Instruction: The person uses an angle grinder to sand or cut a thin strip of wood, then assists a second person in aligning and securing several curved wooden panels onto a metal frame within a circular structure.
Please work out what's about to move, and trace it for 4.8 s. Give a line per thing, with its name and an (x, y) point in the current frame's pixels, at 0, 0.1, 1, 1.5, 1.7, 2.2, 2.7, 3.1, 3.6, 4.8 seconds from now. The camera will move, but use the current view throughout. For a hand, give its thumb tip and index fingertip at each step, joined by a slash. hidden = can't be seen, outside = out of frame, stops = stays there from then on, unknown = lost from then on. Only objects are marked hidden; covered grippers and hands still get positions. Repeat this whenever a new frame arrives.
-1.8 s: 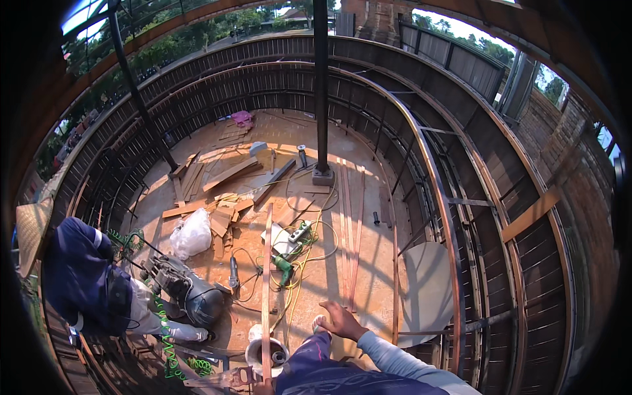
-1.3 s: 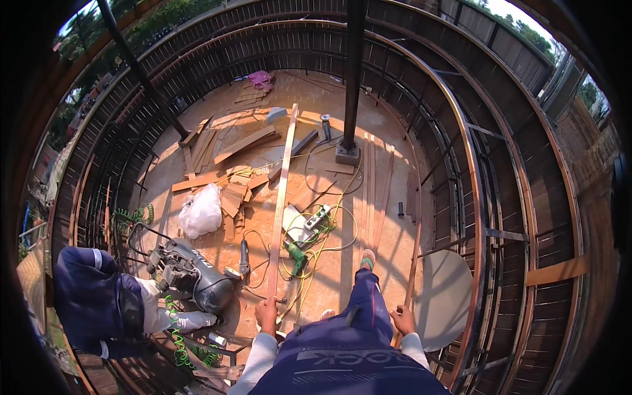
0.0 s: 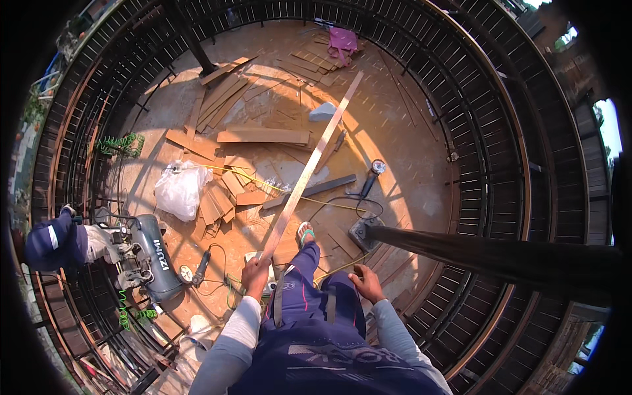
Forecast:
long thin wooden strip: (320, 148) (325, 133) (325, 125) (319, 138) (320, 129) (334, 134) (334, 141) stops
dark grey beam: (311, 191) (311, 191) (311, 191) (313, 189) (318, 173) (302, 175) stops
angle grinder with toothed disc: (371, 179) (371, 179) (371, 179) (371, 179) (371, 179) (371, 179) (379, 179) (373, 177) (367, 164) (353, 164)
left hand: (268, 260)/(261, 267) (270, 248)/(263, 256) (292, 204)/(286, 210) (292, 182)/(287, 189) (295, 170)/(290, 177) (305, 178)/(300, 180) (308, 184)/(300, 186) (313, 188)/(306, 182) (364, 190)/(364, 182) (299, 205)/(294, 205)
right hand: (350, 275)/(355, 266) (354, 254)/(360, 245) (329, 200)/(329, 188) (325, 190)/(325, 185) (330, 179)/(332, 171) (322, 179)/(324, 173) (372, 182)/(377, 183) (366, 178)/(367, 177) (373, 162)/(361, 156) (349, 167)/(352, 164)

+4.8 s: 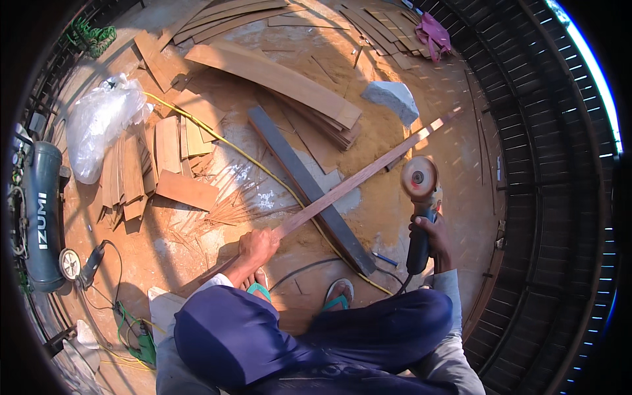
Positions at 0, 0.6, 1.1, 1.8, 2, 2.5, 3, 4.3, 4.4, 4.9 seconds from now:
long thin wooden strip: (395, 154) (409, 146) (409, 148) (407, 148) (407, 149) (408, 149) (409, 149) (404, 141) stops
angle grinder with toothed disc: (423, 214) (388, 214) (388, 209) (387, 211) (386, 211) (386, 212) (386, 205) (425, 212) (428, 215) (418, 233)
left hand: (276, 241)/(266, 237) (273, 237)/(271, 233) (278, 237)/(274, 233) (276, 236)/(274, 232) (277, 237)/(275, 232) (277, 235)/(275, 233) (276, 235)/(275, 233) (276, 239)/(271, 234) (277, 241)/(270, 234) (229, 243)/(218, 229)
right hand: (417, 219)/(417, 213) (382, 228)/(388, 211) (383, 225)/(387, 206) (380, 225)/(385, 208) (380, 226)/(386, 209) (380, 227)/(387, 212) (379, 221)/(384, 203) (441, 212)/(415, 208) (442, 216)/(417, 210) (427, 233)/(414, 224)

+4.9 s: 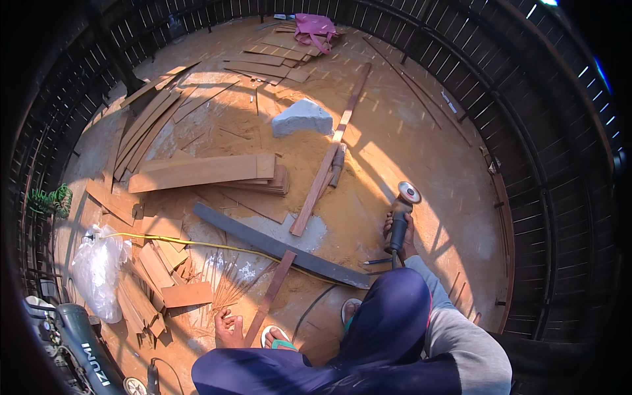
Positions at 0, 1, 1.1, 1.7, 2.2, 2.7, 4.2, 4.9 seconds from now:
long thin wooden strip: (336, 141) (336, 141) (336, 141) (338, 147) (358, 129) (287, 66) hidden hidden
left hand: (239, 318)/(226, 311) (266, 353)/(237, 331) (261, 357)/(233, 336) (240, 337)/(219, 323) (247, 334)/(232, 325) outside unknown
right hand: (408, 213)/(392, 213) (385, 244)/(399, 252) (382, 238)/(393, 248) (308, 217)/(308, 225) (340, 181)/(344, 191) (411, 310)/(423, 317) unknown

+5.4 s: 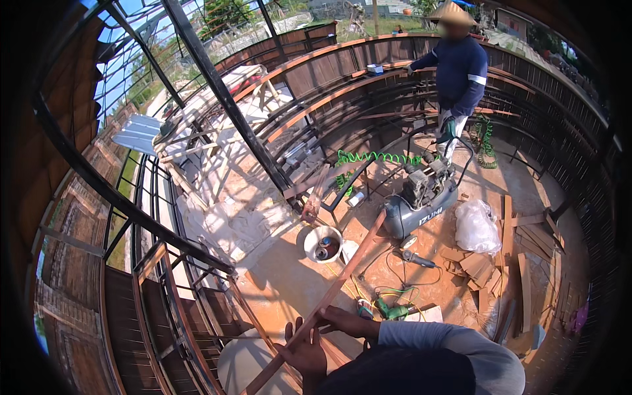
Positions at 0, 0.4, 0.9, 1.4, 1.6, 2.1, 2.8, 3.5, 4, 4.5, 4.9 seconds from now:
long thin wooden strip: (326, 300) (322, 228) (305, 156) (308, 120) (313, 111) (307, 113) (290, 96) (287, 96) (285, 96) (298, 87) (321, 96)
left hand: (272, 347)/(288, 326) (318, 286)/(338, 278) (269, 208)/(253, 194) (278, 171)/(271, 169) (281, 148)/(276, 146) (278, 135)/(274, 135) (268, 103)/(263, 102) (261, 105)/(256, 103) (260, 104)/(254, 104) (269, 96)/(264, 94) (289, 119)/(283, 120)
right hand: (321, 310)/(313, 317) (318, 230)/(317, 232) (314, 154)/(313, 156) (316, 114)/(315, 116) (321, 107)/(320, 108) (321, 104)/(319, 105) (315, 86)/(313, 89) (311, 88)/(309, 90) (308, 88)/(306, 90) (315, 82)/(313, 83) (334, 85)/(333, 89)

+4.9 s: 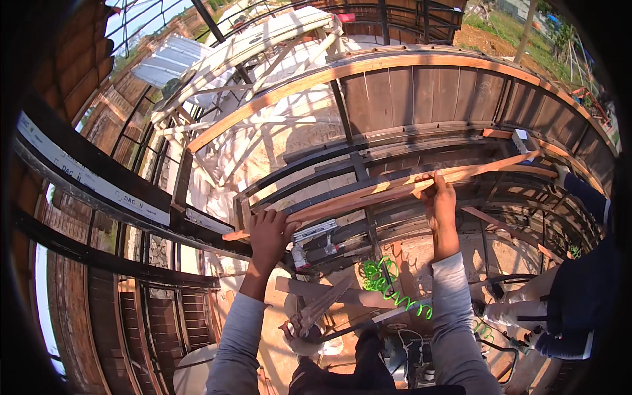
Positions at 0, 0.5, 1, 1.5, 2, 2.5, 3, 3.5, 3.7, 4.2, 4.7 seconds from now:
long thin wooden strip: (390, 193) (371, 182) (371, 167) (382, 154) (358, 166) (357, 166) (365, 163) (368, 166) (378, 164) (400, 154) (377, 163)
left hand: (294, 225)/(282, 221) (287, 199)/(276, 195) (298, 200)/(284, 172) (290, 183)/(289, 161) (301, 182)/(301, 160) (302, 181)/(302, 161) (299, 182)/(299, 161) (298, 187)/(295, 165) (294, 189)/(292, 166) (312, 190)/(300, 163) (358, 176)/(335, 150)
right hand: (435, 171)/(428, 175) (396, 171)/(395, 171) (374, 156)/(374, 160) (366, 150)/(361, 162) (379, 150)/(375, 162) (380, 148)/(375, 161) (378, 148)/(373, 160) (374, 152)/(370, 164) (374, 161)/(376, 169) (387, 162)/(396, 152) (391, 163)/(404, 155)

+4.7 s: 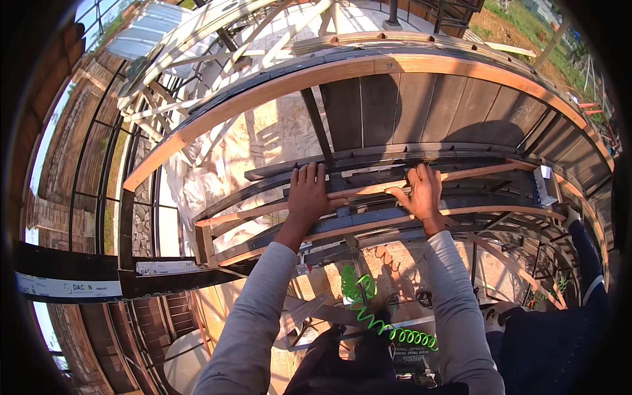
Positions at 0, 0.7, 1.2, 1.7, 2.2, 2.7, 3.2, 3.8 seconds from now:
long thin wooden strip: (373, 189) (366, 187) (365, 186) (336, 187) (375, 175) (361, 173) (365, 173) (399, 166)
left hand: (346, 201)/(321, 164) (311, 205)/(276, 166) (310, 200)/(283, 164) (305, 188)/(284, 162) (305, 185)/(282, 168) (306, 183)/(280, 169) (308, 187)/(281, 171) (294, 191)/(275, 170)
right hand: (391, 190)/(410, 182) (389, 184)/(405, 169) (313, 211)/(304, 166) (299, 206)/(301, 156) (291, 191)/(305, 163) (319, 192)/(318, 172) (384, 177)/(400, 146) (376, 176)/(390, 148)

